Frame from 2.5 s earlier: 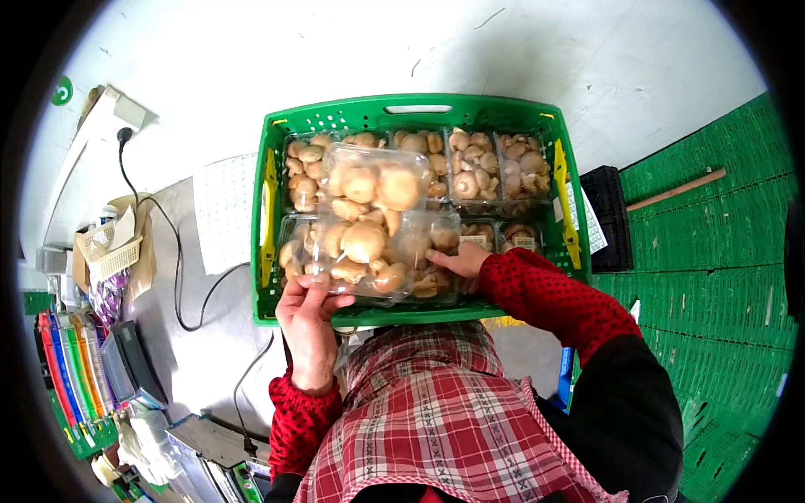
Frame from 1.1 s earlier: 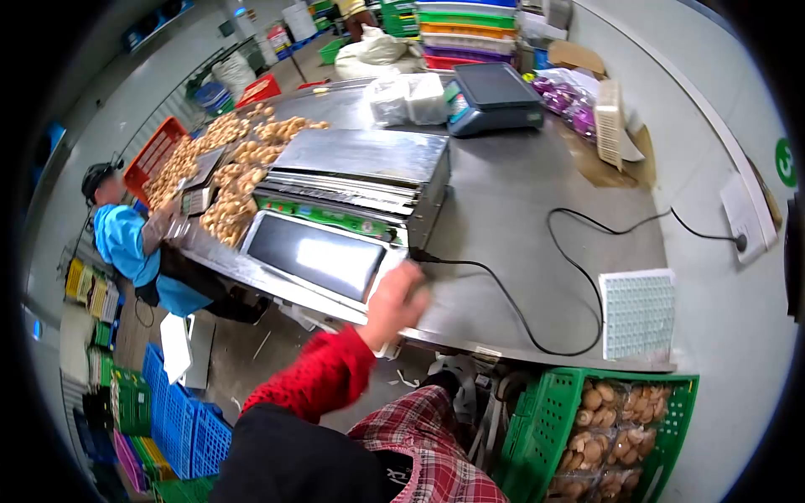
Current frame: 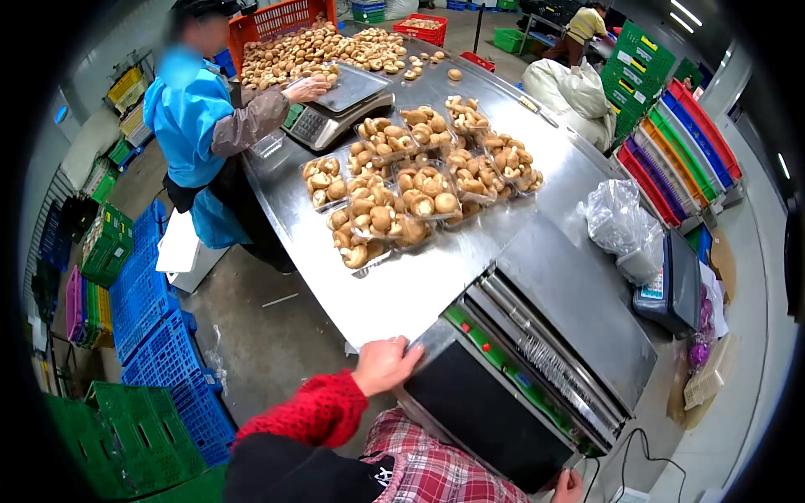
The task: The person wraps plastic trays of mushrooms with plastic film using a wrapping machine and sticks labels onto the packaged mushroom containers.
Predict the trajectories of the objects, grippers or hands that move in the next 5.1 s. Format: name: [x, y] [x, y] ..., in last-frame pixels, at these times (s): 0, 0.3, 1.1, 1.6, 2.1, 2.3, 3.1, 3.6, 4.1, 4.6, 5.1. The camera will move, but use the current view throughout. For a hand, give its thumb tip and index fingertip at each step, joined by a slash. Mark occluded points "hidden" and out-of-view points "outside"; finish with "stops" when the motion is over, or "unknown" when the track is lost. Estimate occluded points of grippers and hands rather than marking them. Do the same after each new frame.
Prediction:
clear tray of mushrooms: [374, 206] [374, 206] [445, 220] [597, 312] [594, 320] [587, 320] [600, 331] [604, 338] [604, 338] [605, 338] [612, 368]
sheet of clear plastic film: hidden hidden hidden hidden hidden hidden hidden [572, 387] [627, 387] [607, 342] [611, 373]
left hand: [415, 342]/[398, 346] [341, 173]/[333, 185] [376, 210]/[379, 213] [560, 304]/[553, 299] [588, 289]/[590, 283] [572, 245]/[568, 253] [576, 309]/[572, 301] [541, 343]/[523, 338] [576, 335]/[575, 351] [615, 295]/[604, 294] [602, 332]/[594, 330]
right hand: [571, 472]/[573, 472] [561, 386]/[568, 369] [497, 336]/[505, 313] [626, 341]/[618, 348] [618, 346]/[610, 350] [620, 350]/[612, 355] [626, 363]/[624, 363] [609, 421]/[612, 436] [664, 443]/[652, 457] [642, 345]/[640, 337] [652, 379]/[640, 379]

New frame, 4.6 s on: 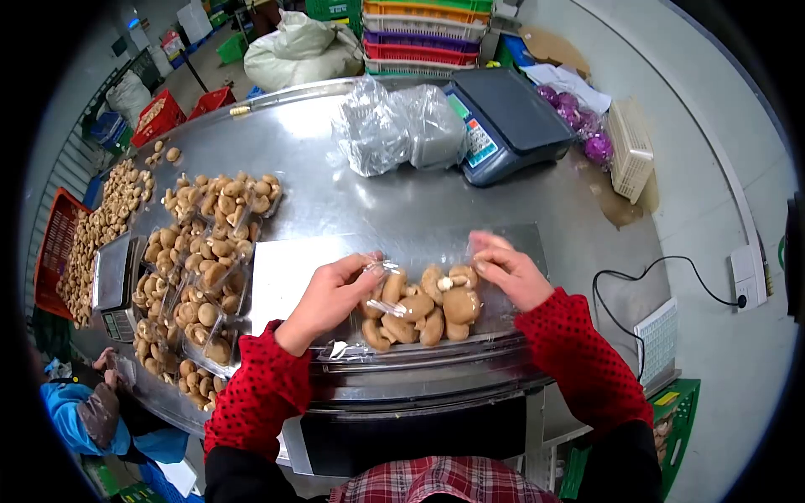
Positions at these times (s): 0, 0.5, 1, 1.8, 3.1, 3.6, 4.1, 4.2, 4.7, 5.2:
clear tray of mushrooms: [421, 306] [439, 361] [436, 441] [437, 474] outside outside outside outside hidden hidden
sheet of clear plastic film: [421, 314] [435, 372] [433, 445] [437, 476] outside outside hidden hidden hidden hidden
left hand: [375, 264]/[370, 268] [372, 349]/[376, 336] [342, 442]/[342, 438] [365, 489]/[368, 487] outside/[652, 500] outside outside outside [557, 449]/[546, 448] [564, 451]/[558, 453]
right hand: [481, 265]/[472, 255] [503, 341]/[493, 339] [524, 430]/[521, 415] [506, 465]/[508, 466] outside outside outside outside [646, 479]/[653, 467] [633, 479]/[643, 467]

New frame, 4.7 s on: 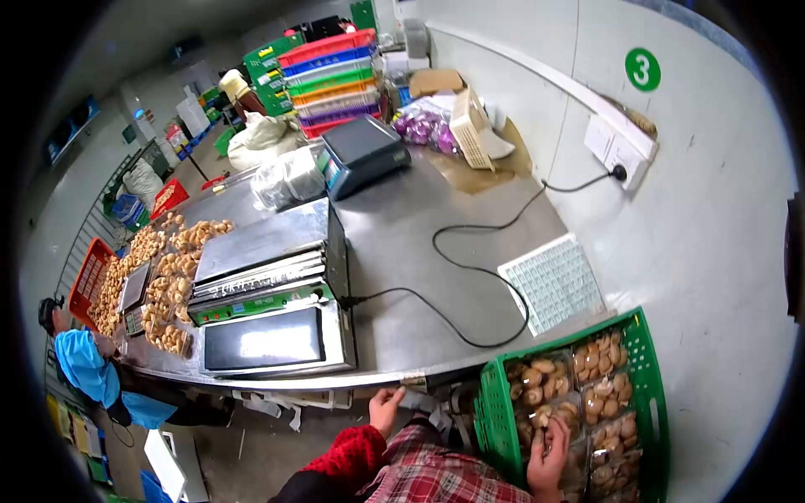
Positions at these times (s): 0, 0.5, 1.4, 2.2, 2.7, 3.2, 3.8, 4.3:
strip of green and white labels: [413, 385] [415, 389] [473, 435] [494, 430] [488, 469] [504, 452] [509, 489] outside
green and white product label: hidden hidden [586, 386] [545, 383] stops
green and white product label: hidden hidden hidden hidden hidden hidden [583, 479] [560, 469]
left hand: [402, 391]/[398, 393] [412, 395]/[412, 401] [454, 441]/[448, 443] [479, 433]/[487, 411] [490, 460]/[489, 458] [492, 459]/[497, 451] [490, 497]/[497, 491] outside/[533, 500]
right hand: [541, 442]/[552, 423] [518, 442]/[533, 424] [590, 389]/[589, 387] [526, 426]/[527, 416] [509, 458]/[515, 456] [560, 434]/[582, 426] [587, 481]/[592, 479] outside

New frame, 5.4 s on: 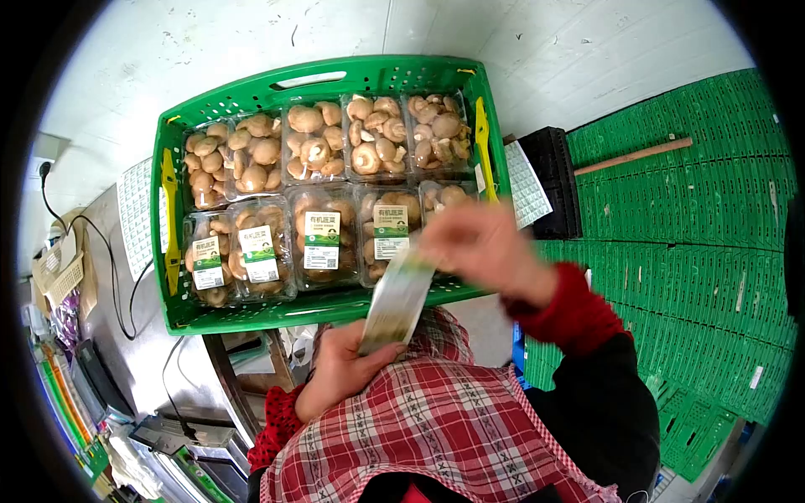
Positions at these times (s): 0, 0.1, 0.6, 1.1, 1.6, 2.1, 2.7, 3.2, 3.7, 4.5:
strip of green and white labels: [392, 314] [407, 314] [334, 314] [345, 305] [357, 289] [385, 267] [349, 294] [329, 267] [335, 289] [279, 313]
green and white product label: [410, 270] [461, 204] [456, 228] stops
left hand: [394, 348]/[392, 331] [398, 349]/[396, 333] [343, 343]/[341, 323] [349, 328]/[350, 303] [366, 300]/[363, 281] [381, 298]/[376, 289] [358, 292]/[351, 293] [336, 297]/[327, 272] [343, 311]/[340, 304] [286, 326]/[284, 330]
right hand: [430, 246]/[434, 238] [460, 209]/[469, 190] [447, 242]/[448, 212] [371, 292]/[357, 275] [380, 286]/[373, 271] [438, 110]/[443, 89] [359, 247]/[355, 235] [352, 189]/[340, 157] [319, 127]/[324, 111] [245, 224]/[242, 212]

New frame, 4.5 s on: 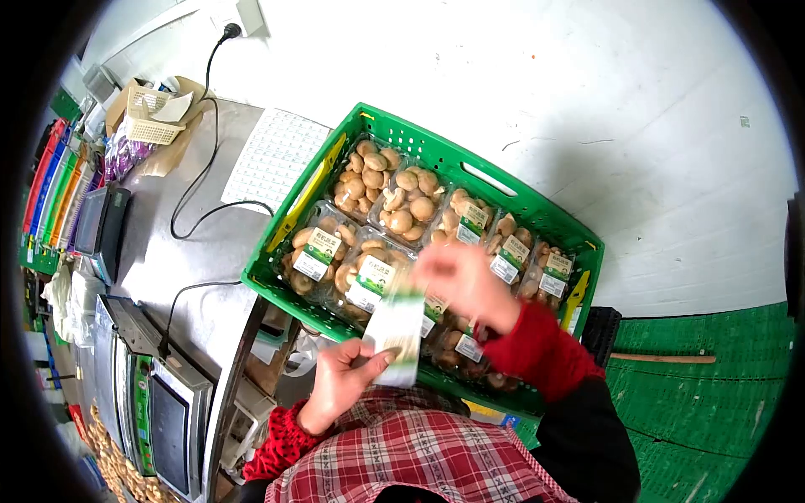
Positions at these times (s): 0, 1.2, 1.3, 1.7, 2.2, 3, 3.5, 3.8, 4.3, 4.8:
strip of green and white labels: [394, 346] [324, 309] [339, 313] [268, 295] [265, 360] [248, 336] [248, 336] hidden hidden hidden
sheet of small QR stickers: [273, 160] [273, 160] [273, 160] [273, 160] [273, 160] [278, 161] [143, 224] [171, 265] [221, 292] [229, 307]
green and white product label: [402, 308] [415, 205] stops
green and white product label: hidden [319, 270] [348, 173] [363, 175] stops
left hand: [386, 357]/[379, 358] [326, 321]/[320, 331] [329, 330]/[322, 339] [267, 323]/[264, 306] [247, 348]/[259, 350] [242, 188]/[231, 185] [84, 221]/[79, 211] [96, 218]/[90, 214] [130, 209]/[136, 207] [135, 238]/[139, 242]
right hand: [420, 269]/[423, 259] [341, 233]/[339, 222] [358, 172]/[361, 165] [294, 232]/[297, 214] [234, 321]/[225, 309] [238, 307]/[231, 295] [210, 189]/[191, 123] [229, 220]/[244, 209] [307, 243]/[319, 245] [337, 298]/[354, 289]

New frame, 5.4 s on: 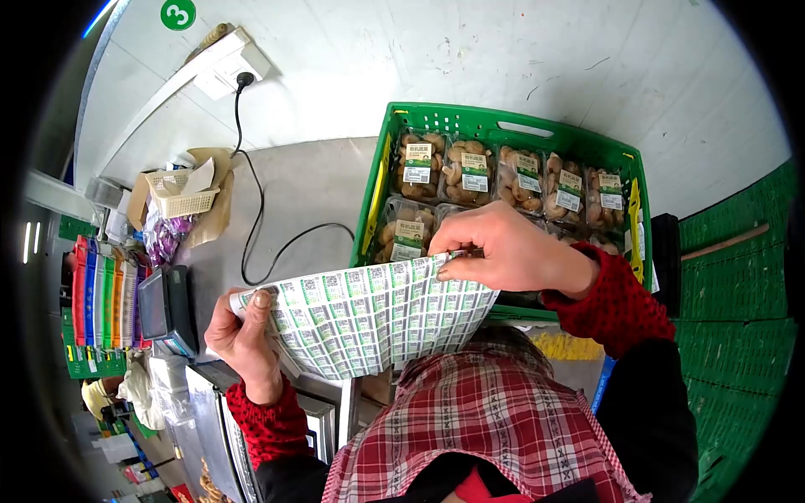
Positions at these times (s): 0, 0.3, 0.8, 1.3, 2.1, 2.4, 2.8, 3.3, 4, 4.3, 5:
sheet of small QR stickers: [367, 314] [367, 313] [403, 308] [422, 290] [386, 295] [373, 296] [336, 307] [322, 311] [305, 307] [288, 304] [362, 317]
left hand: [256, 294]/[258, 299] [274, 278]/[273, 288] [309, 242]/[313, 250] [316, 243]/[320, 254] [291, 273]/[291, 280] [278, 282]/[282, 285] [268, 283]/[268, 286] [273, 275]/[266, 300] [227, 300]/[232, 303] [218, 301]/[224, 308] [275, 280]/[276, 286]
right hand: [445, 279]/[438, 259] [444, 267]/[441, 251] [468, 267]/[465, 256] [612, 187]/[623, 190] [512, 159]/[521, 142] [468, 167]/[471, 149] [362, 274]/[349, 251] [329, 268]/[326, 260] [419, 162]/[437, 158] [408, 238]/[416, 231] [517, 255]/[529, 235]

